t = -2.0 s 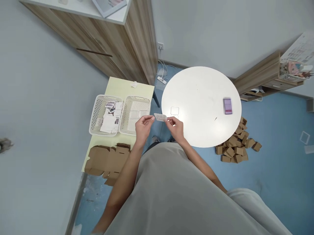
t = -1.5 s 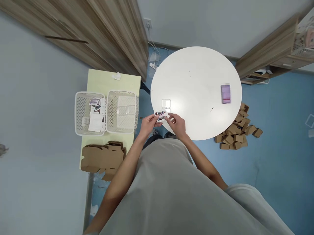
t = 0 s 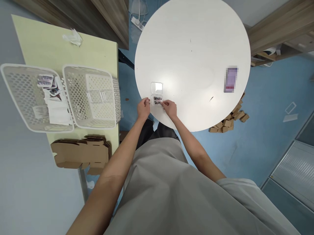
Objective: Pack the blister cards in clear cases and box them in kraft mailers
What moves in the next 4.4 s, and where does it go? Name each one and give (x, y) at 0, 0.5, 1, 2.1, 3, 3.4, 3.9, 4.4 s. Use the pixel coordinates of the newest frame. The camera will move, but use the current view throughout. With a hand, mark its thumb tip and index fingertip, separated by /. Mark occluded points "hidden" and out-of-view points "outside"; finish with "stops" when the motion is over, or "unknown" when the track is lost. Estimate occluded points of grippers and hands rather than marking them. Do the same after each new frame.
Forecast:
white blister card with dark pieces: (158, 101) (159, 101) (157, 110) (154, 119) (157, 115) (158, 105) (156, 95) (155, 98)
clear hinged plastic case: (157, 93) (157, 93) (158, 104) (154, 117) (157, 114) (158, 105) (156, 95) (155, 98)
left hand: (149, 99)/(151, 99) (156, 100)/(154, 98) (155, 108)/(153, 102) (151, 121)/(147, 112) (154, 119)/(150, 111) (141, 122)/(139, 118) (136, 143)/(135, 139) (125, 171)/(126, 163)
right hand: (160, 102)/(161, 104) (161, 102)/(164, 101) (160, 106)/(161, 103) (156, 126)/(160, 112) (160, 122)/(163, 114) (159, 108)/(163, 104) (160, 98)/(161, 96) (132, 147)/(137, 140)

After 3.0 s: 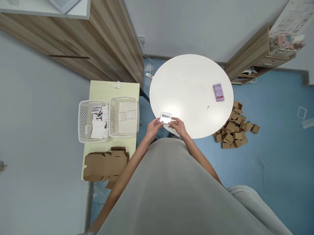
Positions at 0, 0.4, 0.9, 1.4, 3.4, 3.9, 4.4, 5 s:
white blister card with dark pieces: (166, 118) (166, 113) (164, 109) stops
clear hinged plastic case: (166, 117) (166, 113) (164, 109) stops
white foam wrapping sheet: hidden hidden hidden hidden (122, 170) (119, 175) (97, 216) outside
left hand: (163, 121)/(160, 118) (154, 126)/(153, 125) (151, 143)/(150, 144) (142, 172)/(143, 167) (132, 171)/(134, 170) (128, 180)/(129, 179) (105, 220)/(107, 218) outside
right hand: (168, 122)/(170, 119) (167, 114)/(170, 113) (167, 111)/(168, 110) (148, 148)/(151, 144) (126, 185)/(131, 182) (125, 187)/(129, 185) unknown

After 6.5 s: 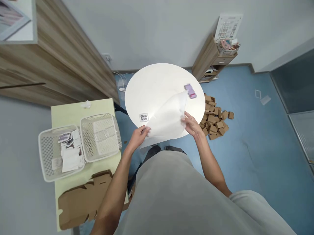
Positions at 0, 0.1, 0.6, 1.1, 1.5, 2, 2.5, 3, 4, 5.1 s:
white blister card with dark pieces: (144, 117) (144, 117) (144, 117) (144, 117) (144, 117) (144, 117) (144, 117) (151, 121) (165, 127) hidden
clear hinged plastic case: (144, 117) (144, 117) (144, 117) (144, 117) (144, 117) (144, 117) (144, 117) (151, 121) (165, 127) hidden
white foam wrapping sheet: (166, 120) (165, 119) (160, 102) (153, 85) (154, 87) (154, 95) (162, 96) (164, 97) (165, 99) (163, 95)
left hand: (150, 128)/(149, 133) (149, 126)/(148, 131) (149, 122)/(147, 126) (151, 102)/(150, 106) (156, 105)/(154, 106) (157, 117)/(155, 118) (162, 124)/(158, 123) (153, 120)/(149, 113) (167, 131)/(168, 123) (165, 116)/(159, 111)
right hand: (180, 119)/(178, 113) (179, 117)/(177, 113) (170, 88)/(171, 91) (159, 77)/(162, 80) (159, 107)/(162, 106) (167, 113)/(171, 115) (173, 121)/(176, 123) (175, 124)/(178, 126) (178, 129)/(179, 131) (161, 132)/(160, 132)

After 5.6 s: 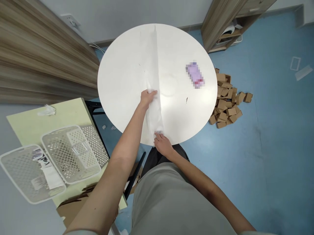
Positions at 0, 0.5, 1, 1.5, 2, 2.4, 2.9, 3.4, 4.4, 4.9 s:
white foam wrapping sheet: (153, 85) (150, 83) (147, 83) (144, 80) (145, 88) (148, 95) (147, 98) (147, 100) (150, 107) (149, 104)
left hand: (158, 91)/(155, 92) (148, 63)/(146, 64) (140, 58)/(138, 56) (161, 96)/(161, 87) (158, 131)/(163, 130) (159, 131)/(163, 128) (160, 140)/(161, 130) (159, 139)/(162, 130) (162, 144)/(161, 131) (155, 137)/(158, 128)
right hand: (155, 142)/(155, 141) (152, 141)/(153, 140) (153, 143)/(153, 143) (155, 142)/(155, 143) (155, 145)/(156, 143) (163, 138)/(160, 133) (152, 127)/(149, 117) (154, 122)/(151, 111) (161, 138)/(160, 130) (161, 135)/(158, 128)

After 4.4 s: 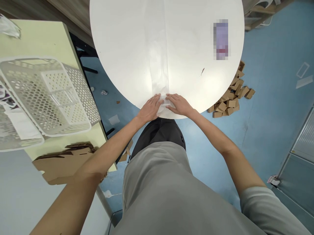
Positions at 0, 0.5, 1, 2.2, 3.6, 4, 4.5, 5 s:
white foam wrapping sheet: (159, 65) (159, 61) (158, 55) (153, 39) (149, 17) (149, 9) (152, 28) (151, 51)
left hand: (163, 114)/(164, 101) (158, 105)/(162, 96) (157, 89)/(155, 93) (159, 81)/(157, 82) (150, 59)/(146, 59) (152, 57)/(155, 47) (155, 74)/(155, 60) (156, 80)/(153, 87)
right hand: (165, 107)/(164, 99) (165, 104)/(163, 96) (165, 86)/(166, 88) (163, 77)/(164, 79) (156, 49)/(162, 57) (155, 60)/(153, 51) (158, 73)/(157, 63) (158, 78)/(160, 79)

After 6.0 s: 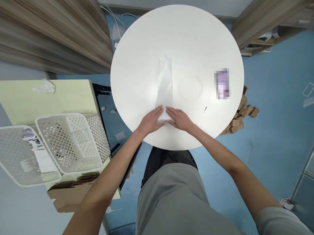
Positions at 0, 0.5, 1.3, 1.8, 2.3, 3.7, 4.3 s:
white foam wrapping sheet: (164, 97) (165, 89) (166, 85) (166, 83) (169, 79) (158, 80) (138, 108)
left hand: (165, 121)/(164, 108) (158, 104)/(158, 102) (162, 101)/(164, 93) (168, 94)/(161, 82) (166, 91)/(167, 85) (157, 84)/(151, 80) (138, 119)/(135, 109)
right hand: (166, 121)/(164, 110) (168, 95)/(167, 95) (167, 101)/(166, 95) (167, 80)/(168, 80) (167, 91)/(167, 84) (155, 77)/(161, 76) (142, 109)/(148, 107)

